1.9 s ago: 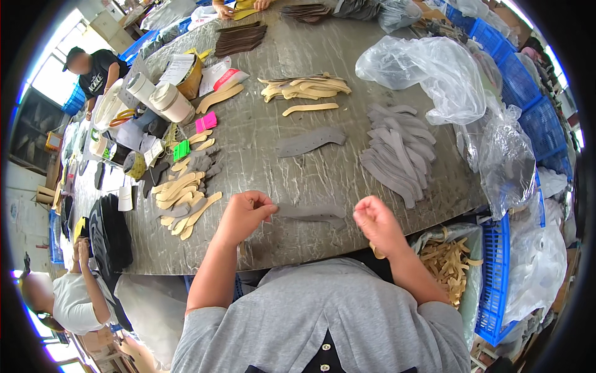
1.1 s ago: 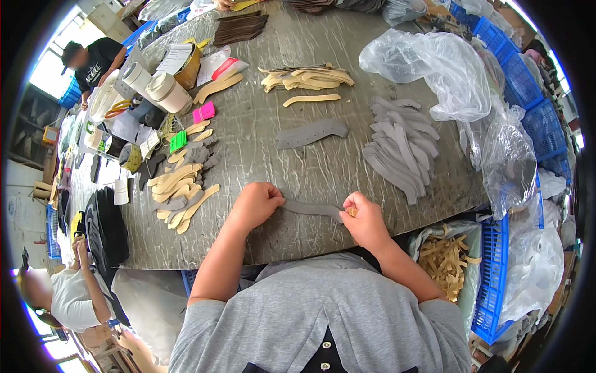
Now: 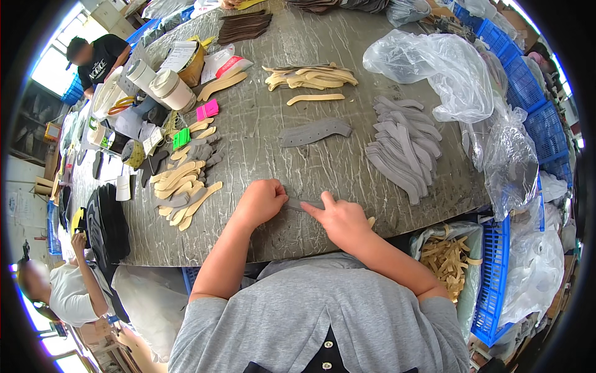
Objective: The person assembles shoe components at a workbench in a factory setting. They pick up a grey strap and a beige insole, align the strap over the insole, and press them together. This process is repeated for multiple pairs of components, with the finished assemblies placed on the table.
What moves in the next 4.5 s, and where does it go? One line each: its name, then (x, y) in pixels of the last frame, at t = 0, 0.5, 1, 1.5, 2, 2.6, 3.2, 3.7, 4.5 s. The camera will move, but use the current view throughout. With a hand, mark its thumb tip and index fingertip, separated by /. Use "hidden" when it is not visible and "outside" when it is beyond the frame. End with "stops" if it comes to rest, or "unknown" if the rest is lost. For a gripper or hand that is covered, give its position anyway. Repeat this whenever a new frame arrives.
grey curved fabric strip: (305, 205) (312, 203) (389, 164) hidden hidden hidden hidden hidden hidden
grey curved fabric strip: hidden hidden (249, 190) (270, 225) (267, 226) (314, 235) (332, 195) (318, 198) (315, 197)
grey perforated curved piece: (316, 130) (316, 130) (327, 155) (317, 157) stops
bunch of tan backing paper: (371, 222) (375, 211) (430, 208) (336, 218) (331, 226) (338, 240) (391, 203) (371, 234) (363, 231)
left hand: (285, 198)/(280, 196) (295, 192)/(291, 181) (310, 177)/(315, 154) (350, 248)/(335, 172) (346, 250)/(320, 163) (300, 212)/(330, 177) (287, 194)/(283, 193) (279, 191)/(275, 193) (282, 187)/(279, 185)
right hand: (328, 217)/(305, 206) (333, 205)/(324, 195) (398, 182)/(397, 168) (324, 223)/(322, 213) (316, 236)/(319, 221) (317, 224)/(316, 226) (405, 171)/(403, 171) (351, 203)/(355, 198) (347, 202)/(351, 199)

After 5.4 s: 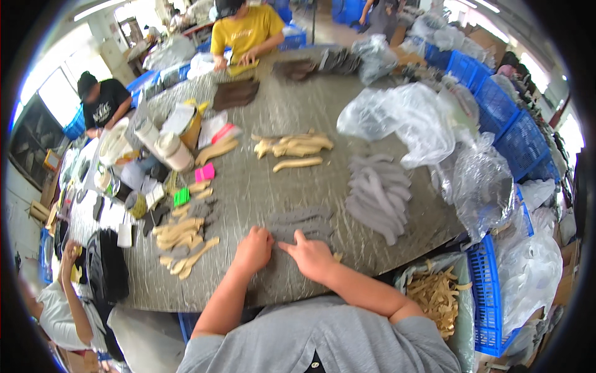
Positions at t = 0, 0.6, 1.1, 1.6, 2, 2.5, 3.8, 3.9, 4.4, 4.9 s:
grey curved fabric strip: hidden hidden hidden (297, 263) (331, 263) (309, 244) (303, 258) (301, 252) (304, 247) (304, 247)
bunch of tan backing paper: (337, 257) hidden hidden (327, 276) (344, 259) hidden hidden hidden hidden hidden
left hand: (270, 240)/(267, 240) (326, 257)/(311, 218) (327, 276)/(312, 222) (300, 231)/(308, 227) (303, 248)/(301, 242) (279, 241)/(278, 244) (274, 257)/(271, 259) stops
right hand: (298, 252)/(283, 242) (321, 251)/(320, 245) (303, 266)/(302, 258) (315, 249)/(313, 251) (344, 242)/(342, 241) (414, 293)/(416, 291) (329, 253)/(331, 247) (330, 250)/(331, 247) (333, 240)/(336, 235) (333, 241)/(336, 236)

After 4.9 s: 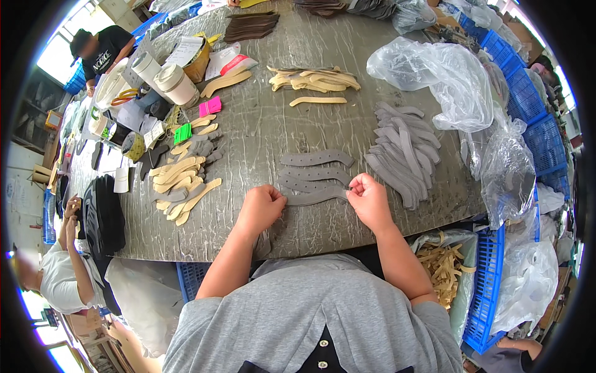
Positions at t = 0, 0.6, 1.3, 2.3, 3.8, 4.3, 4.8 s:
grey curved fabric strip: (316, 196) (302, 200) (305, 199) (297, 212) hidden hidden hidden
grey curved fabric strip: hidden hidden hidden hidden hidden (296, 228) (299, 214)
left hand: (283, 199)/(278, 204) (282, 199)/(278, 202) (283, 200)/(277, 201) (313, 229)/(300, 184) (313, 253)/(319, 175) (284, 203)/(319, 186) (295, 202)/(299, 200)
right hand: (348, 192)/(351, 187) (333, 207)/(313, 196) (327, 204)/(320, 188) (295, 222)/(293, 204) (306, 219)/(305, 220) stops

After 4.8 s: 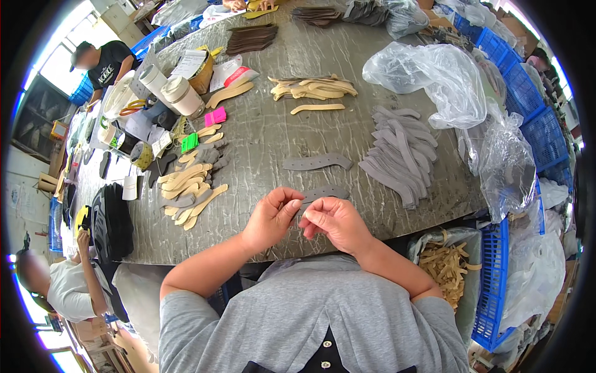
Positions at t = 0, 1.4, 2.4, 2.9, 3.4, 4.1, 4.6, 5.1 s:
grey curved fabric strip: (302, 214) (307, 213) (311, 222) (309, 220) (301, 201) (292, 206) (383, 239) (402, 245)
tan backing paper strip: hidden hidden hidden hidden (322, 219) (330, 219) (416, 250) (415, 246)
left hand: (298, 203)/(302, 202) (303, 207)/(300, 207) (304, 219)/(307, 213) (302, 219)/(305, 218) (287, 192)/(295, 202) (262, 194)/(265, 194) (274, 210)/(279, 203) (353, 263)/(365, 236)
right hand: (308, 215)/(303, 219) (316, 218)/(317, 218) (314, 218)/(311, 220) (316, 220)/(312, 222) (330, 225)/(330, 227) (349, 215)/(350, 218) (432, 228)/(434, 230) (447, 207)/(442, 215)

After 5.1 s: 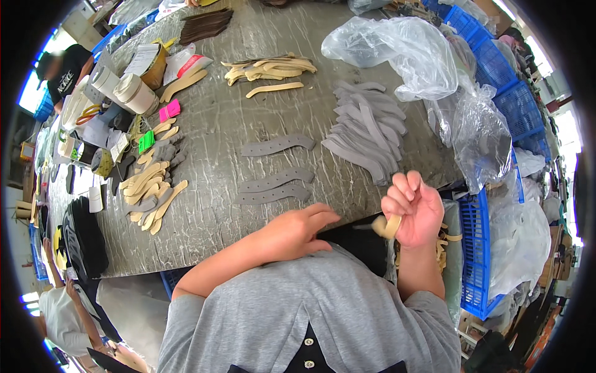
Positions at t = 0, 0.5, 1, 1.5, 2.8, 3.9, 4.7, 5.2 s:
grey curved fabric strip: (377, 227) (354, 221) (318, 227) (275, 186) (277, 180) (268, 184) (263, 181) (327, 158)
tan backing paper strip: (391, 227) (385, 211) hidden hidden hidden hidden hidden hidden
left hand: (326, 248)/(336, 219) (350, 238)/(350, 227) (323, 231)/(341, 219) (258, 207)/(255, 192) (242, 185)/(239, 188) (245, 188)/(242, 191) (240, 183)/(237, 182) (239, 179)/(238, 170)
right hand: (423, 183)/(418, 192) (439, 166)/(434, 173) (375, 219)/(378, 200) (317, 173)/(320, 175) (309, 171)/(312, 164) (300, 191)/(277, 185) (281, 179)/(277, 170) (344, 160)/(344, 157)

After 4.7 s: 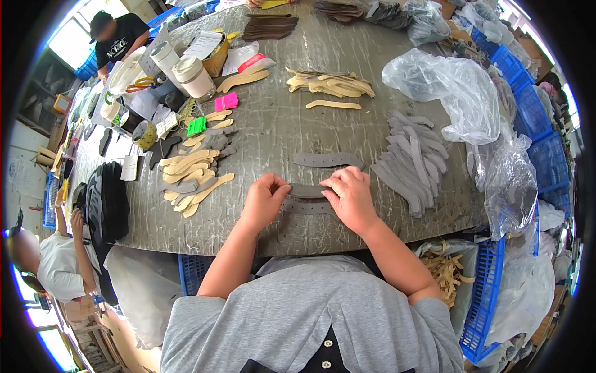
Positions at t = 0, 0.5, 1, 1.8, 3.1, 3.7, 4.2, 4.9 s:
grey curved fabric strip: (308, 191) (373, 183) (339, 194) (337, 214) (389, 185) hidden hidden hidden
grey curved fabric strip: hidden hidden hidden hidden hidden (366, 187) (354, 199) (344, 229)
left hand: (285, 188)/(283, 187) (287, 184)/(287, 175) (332, 191)/(327, 188) (350, 245)/(342, 174) (327, 208)/(326, 200) (335, 200)/(330, 188) (339, 195)/(335, 190) (338, 203)/(333, 190)
right hand: (326, 193)/(325, 184) (388, 187)/(388, 185) (347, 204)/(352, 200) (323, 216)/(323, 213) (402, 207)/(409, 196) (365, 203)/(376, 182) (360, 208)/(358, 195) (354, 203)/(348, 203)

